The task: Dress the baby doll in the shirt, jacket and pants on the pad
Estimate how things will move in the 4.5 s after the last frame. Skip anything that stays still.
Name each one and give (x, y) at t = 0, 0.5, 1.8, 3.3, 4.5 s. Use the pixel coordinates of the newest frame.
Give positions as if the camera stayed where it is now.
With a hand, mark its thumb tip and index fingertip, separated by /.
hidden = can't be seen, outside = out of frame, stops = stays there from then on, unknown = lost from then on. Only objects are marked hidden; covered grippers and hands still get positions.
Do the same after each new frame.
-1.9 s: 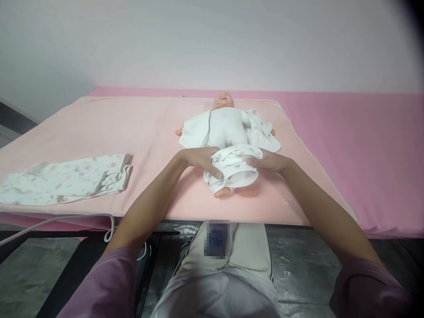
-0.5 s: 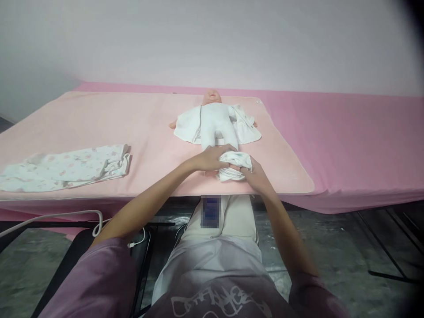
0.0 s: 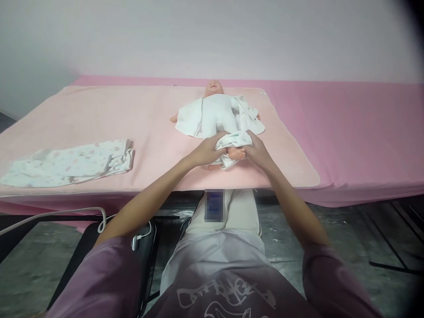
white patterned baby pants: (233, 145) (226, 149) (220, 146) (218, 150) (217, 132)
left hand: (226, 149)/(234, 141) (224, 137)/(222, 139) (202, 104)/(205, 118) (203, 104)/(201, 112) (202, 159)/(197, 156)
right hand: (241, 146)/(240, 144) (223, 125)/(223, 127) (226, 106)/(228, 115) (226, 102)/(228, 113) (217, 160)/(213, 158)

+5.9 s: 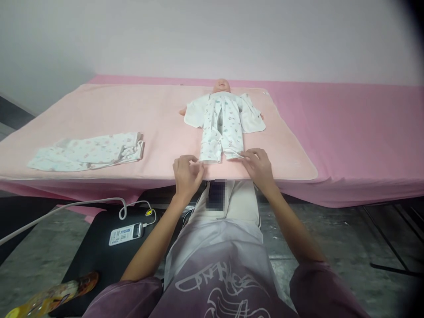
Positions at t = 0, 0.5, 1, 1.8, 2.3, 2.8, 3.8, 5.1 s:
left hand: (200, 168)/(196, 166) (207, 192)/(209, 192) (207, 190)/(209, 189) (206, 191)/(209, 187) (209, 193)/(209, 187) (208, 192)/(209, 187) (214, 199)/(209, 187) (210, 197)/(209, 188)
right hand: (244, 160)/(242, 157) (217, 204)/(225, 194) (223, 194)/(224, 194) (226, 193)/(225, 190) (223, 195)/(222, 189) (217, 198)/(221, 187) (219, 197)/(221, 187) (220, 200)/(221, 188)

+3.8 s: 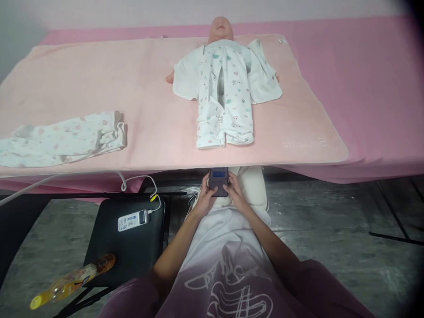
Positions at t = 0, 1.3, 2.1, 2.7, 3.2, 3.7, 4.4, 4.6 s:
left hand: (217, 186)/(211, 172) (212, 184)/(211, 173) (210, 180)/(212, 173) (212, 181)/(211, 173) (214, 184)/(212, 173) (214, 184)/(212, 173) (214, 180)/(211, 173) (214, 181)/(211, 173)

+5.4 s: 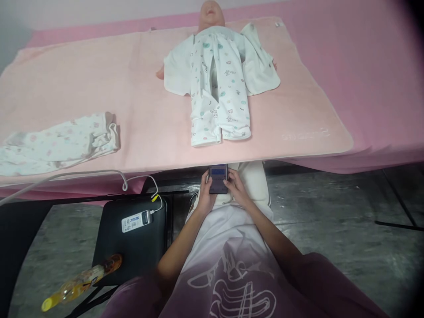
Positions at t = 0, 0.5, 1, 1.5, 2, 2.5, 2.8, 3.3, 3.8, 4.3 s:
left hand: (211, 177)/(210, 170) (216, 183)/(211, 170) (217, 184)/(210, 170) (212, 180)/(211, 170) (208, 176)/(210, 169) (211, 178)/(210, 170) stops
right hand: (224, 180)/(225, 171) (222, 179)/(225, 169) (221, 179)/(225, 170) (223, 180)/(225, 170) (214, 189)/(225, 169) (224, 180)/(225, 169) stops

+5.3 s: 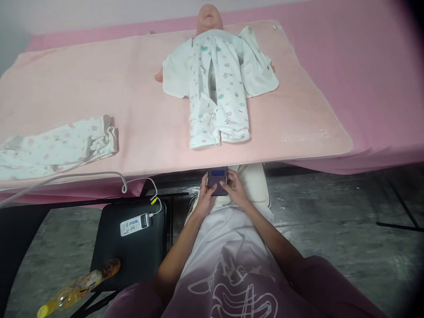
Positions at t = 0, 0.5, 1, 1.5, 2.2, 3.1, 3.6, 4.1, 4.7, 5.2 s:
left hand: (216, 184)/(209, 171) (211, 182)/(210, 172) stops

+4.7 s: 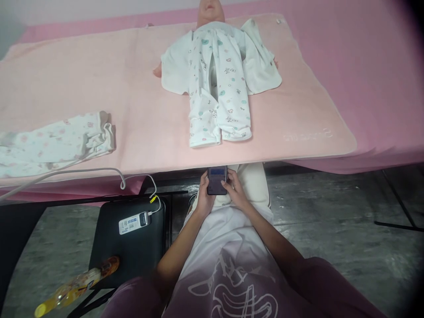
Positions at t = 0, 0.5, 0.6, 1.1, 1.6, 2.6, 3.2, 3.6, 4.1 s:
left hand: (208, 178)/(209, 171) (209, 179)/(209, 171) (211, 180)/(210, 170) (210, 177)/(209, 171) (208, 179)/(209, 170) (209, 177)/(209, 171) (213, 181)/(210, 170) (216, 185)/(210, 170) (209, 178)/(209, 170)

